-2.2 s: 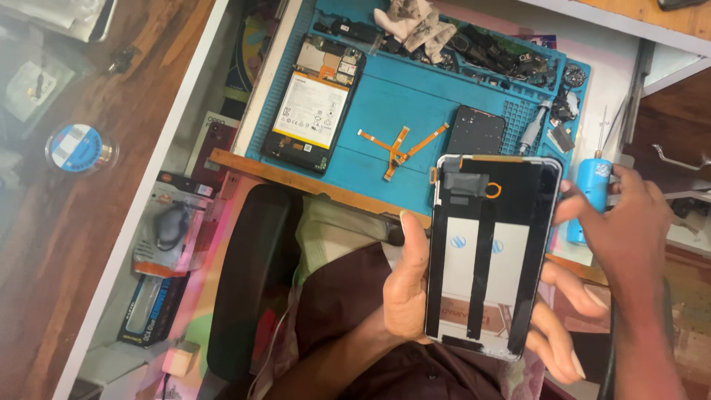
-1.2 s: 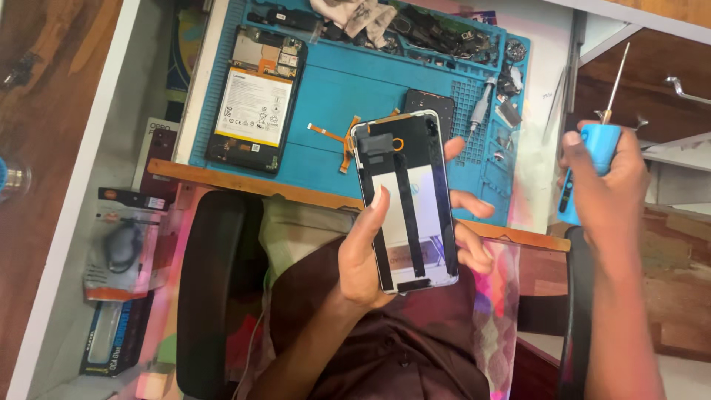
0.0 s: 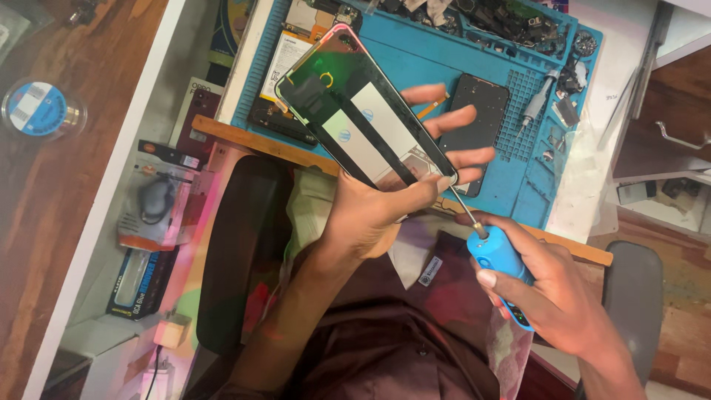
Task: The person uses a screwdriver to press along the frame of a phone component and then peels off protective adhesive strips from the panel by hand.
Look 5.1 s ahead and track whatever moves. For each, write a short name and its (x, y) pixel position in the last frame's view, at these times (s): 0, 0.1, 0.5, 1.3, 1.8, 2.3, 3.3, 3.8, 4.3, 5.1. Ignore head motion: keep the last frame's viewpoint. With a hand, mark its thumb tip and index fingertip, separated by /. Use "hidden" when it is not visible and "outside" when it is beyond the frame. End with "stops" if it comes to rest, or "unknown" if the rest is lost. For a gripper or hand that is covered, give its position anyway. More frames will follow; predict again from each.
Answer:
phone display panel with black and white backing: (364, 120) (363, 122) (362, 123) (364, 121) (368, 119) (368, 114) (395, 122) (406, 130) (416, 137) (419, 142)
blue electric screwdriver: (502, 267) (502, 267) (507, 265) (513, 258) (517, 251) (518, 249) (514, 246) (528, 246) (539, 244) (534, 255)
left hand: (446, 183)/(432, 88) (445, 180)/(432, 101) (443, 177)/(426, 113) (445, 173)/(426, 107) (445, 175)/(428, 105) (438, 175)/(428, 102) (444, 186)/(447, 120) (455, 186)/(457, 126) (466, 182)/(465, 127) (464, 164)/(465, 129)
right hand: (480, 275)/(465, 219) (481, 275)/(468, 219) (485, 273)/(477, 217) (488, 266)/(488, 205) (490, 262)/(493, 197) (491, 259)/(496, 194) (490, 254)/(499, 190) (507, 258)/(512, 190) (515, 250)/(530, 184) (499, 253)/(512, 195)

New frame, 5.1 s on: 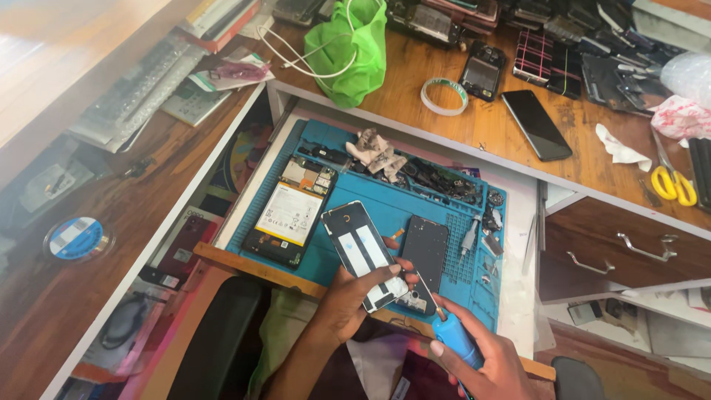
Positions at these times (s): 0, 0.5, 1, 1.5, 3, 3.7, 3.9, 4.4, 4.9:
blue electric screwdriver: (458, 342) (455, 346) (450, 348) (440, 344) (448, 332) stops
left hand: (396, 270)/(394, 247) (393, 274)/(393, 248) (388, 270)/(391, 235) (379, 273)/(389, 230) (388, 288)/(390, 244) (388, 295)/(392, 259) stops
right hand: (431, 342)/(435, 297) (435, 351)/(432, 300) (429, 345)/(430, 312) (417, 343)/(413, 307) (434, 343)/(428, 301) stops

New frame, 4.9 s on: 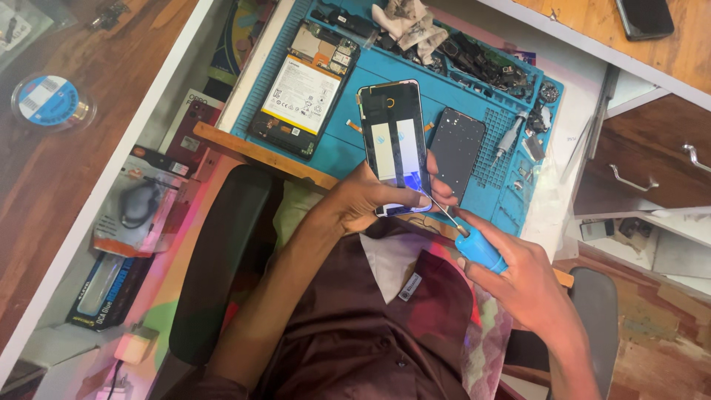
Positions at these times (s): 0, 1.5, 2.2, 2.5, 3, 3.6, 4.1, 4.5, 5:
phone display panel with black and white backing: (394, 148) (399, 158) (401, 158) (403, 162) (404, 164) (416, 176) (430, 180) (415, 185) (417, 189)
blue electric screwdriver: (482, 251) (478, 260) (483, 260) (486, 253) (483, 243) (458, 237) (466, 238) (485, 247) (435, 256)
left hand: (423, 208)/(433, 167) (422, 167)/(431, 180) (424, 174)/(431, 181) (424, 177)/(431, 184) (428, 175)/(441, 174) (436, 190)/(443, 192) (439, 209)/(452, 208) (436, 201)/(451, 198) (431, 205)/(444, 203)
right hand: (464, 264)/(465, 213) (467, 278)/(455, 227) (476, 277)/(462, 226) (479, 272)/(465, 222) (447, 229)/(452, 211) (433, 227)/(443, 219) (447, 234)/(460, 218) (452, 236)/(457, 218) (422, 251)/(433, 229)

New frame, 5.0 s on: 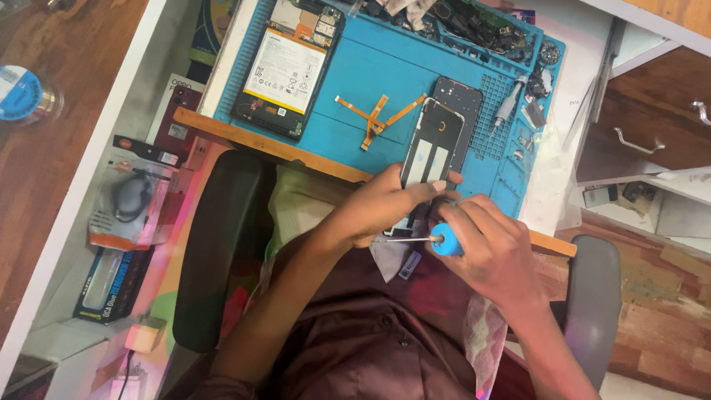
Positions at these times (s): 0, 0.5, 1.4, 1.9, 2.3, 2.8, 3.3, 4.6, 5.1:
phone display panel with black and white backing: (425, 169) (408, 185) (435, 181) (415, 163) (408, 158) (407, 153) (410, 150) (415, 151) (428, 152)
blue electric screwdriver: (447, 240) (580, 205) (469, 234) (661, 237) (655, 235) (655, 237) (657, 232) (643, 229) (633, 228)
left hand: (441, 184)/(456, 181) (426, 201)/(444, 199) (450, 169)/(470, 194) (414, 139)/(462, 172) (410, 131)/(456, 161) (411, 131)/(456, 157) (414, 126)/(460, 153) (419, 130)/(464, 155) (440, 141)/(480, 153)
right hand: (433, 235)/(443, 212) (528, 190)/(535, 186) (448, 227)/(461, 210) (677, 194)/(679, 193) (691, 207)/(691, 204) (700, 203)/(697, 198) (690, 207)/(688, 217) (678, 210)/(676, 208) unknown

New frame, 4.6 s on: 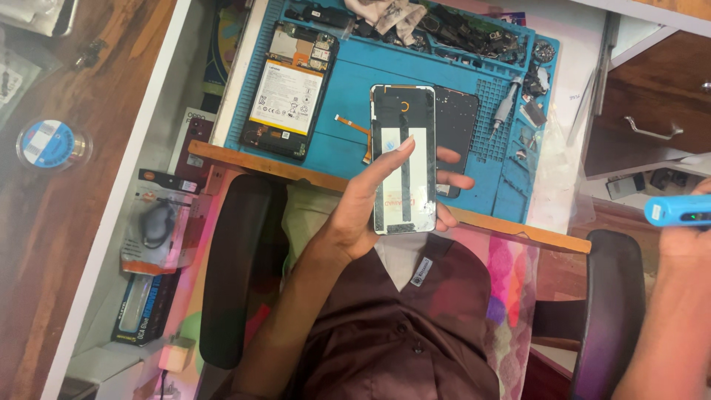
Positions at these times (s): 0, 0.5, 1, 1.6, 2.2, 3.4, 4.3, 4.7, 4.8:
phone display panel with black and white backing: (403, 159) (415, 158) (413, 160) (400, 136) (423, 153) (430, 169) (432, 193) stops
blue electric screwdriver: (683, 211) (670, 211) (657, 212) (516, 233) (462, 264) (461, 272) (499, 241) (510, 236) (506, 234)
left hand: (403, 139)/(452, 157) (421, 147)/(468, 153) (372, 122)/(462, 142) (346, 111)/(431, 98) (399, 133)/(433, 180) (408, 145)/(451, 171) (418, 170)/(443, 203) (420, 175)/(453, 205) (419, 175)/(452, 205)

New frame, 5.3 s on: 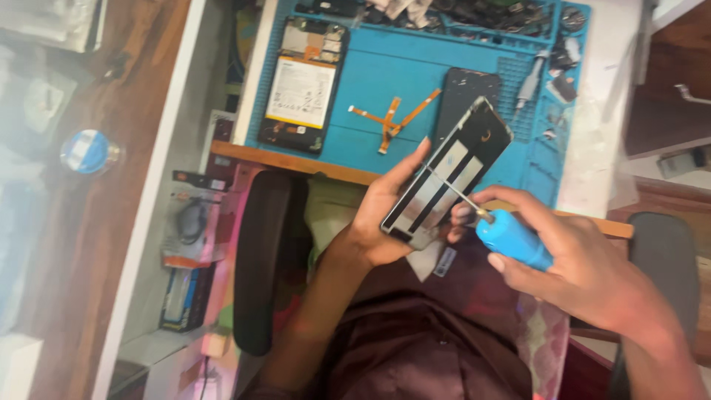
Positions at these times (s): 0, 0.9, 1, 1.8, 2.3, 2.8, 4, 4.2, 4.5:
phone display panel with black and white backing: (447, 174) (335, 134) (330, 137) (325, 136) (319, 136) (319, 134) (316, 136) (319, 136) (322, 137)
blue electric screwdriver: (513, 240) (457, 280) (456, 280) (457, 281) (460, 272) (456, 280) (456, 275) (456, 275) (458, 270)
left hand: (420, 142)/(466, 179) (311, 135)/(357, 124) (312, 139)/(355, 126) (319, 144)/(351, 122) (314, 141)/(350, 117) (317, 142)/(350, 117) stops
right hand: (498, 260)/(492, 201) (442, 298)/(421, 263) (441, 297)/(420, 261) (442, 301)/(421, 267) (445, 290)/(424, 256) (442, 297)/(422, 261) (441, 292)/(420, 255) stops

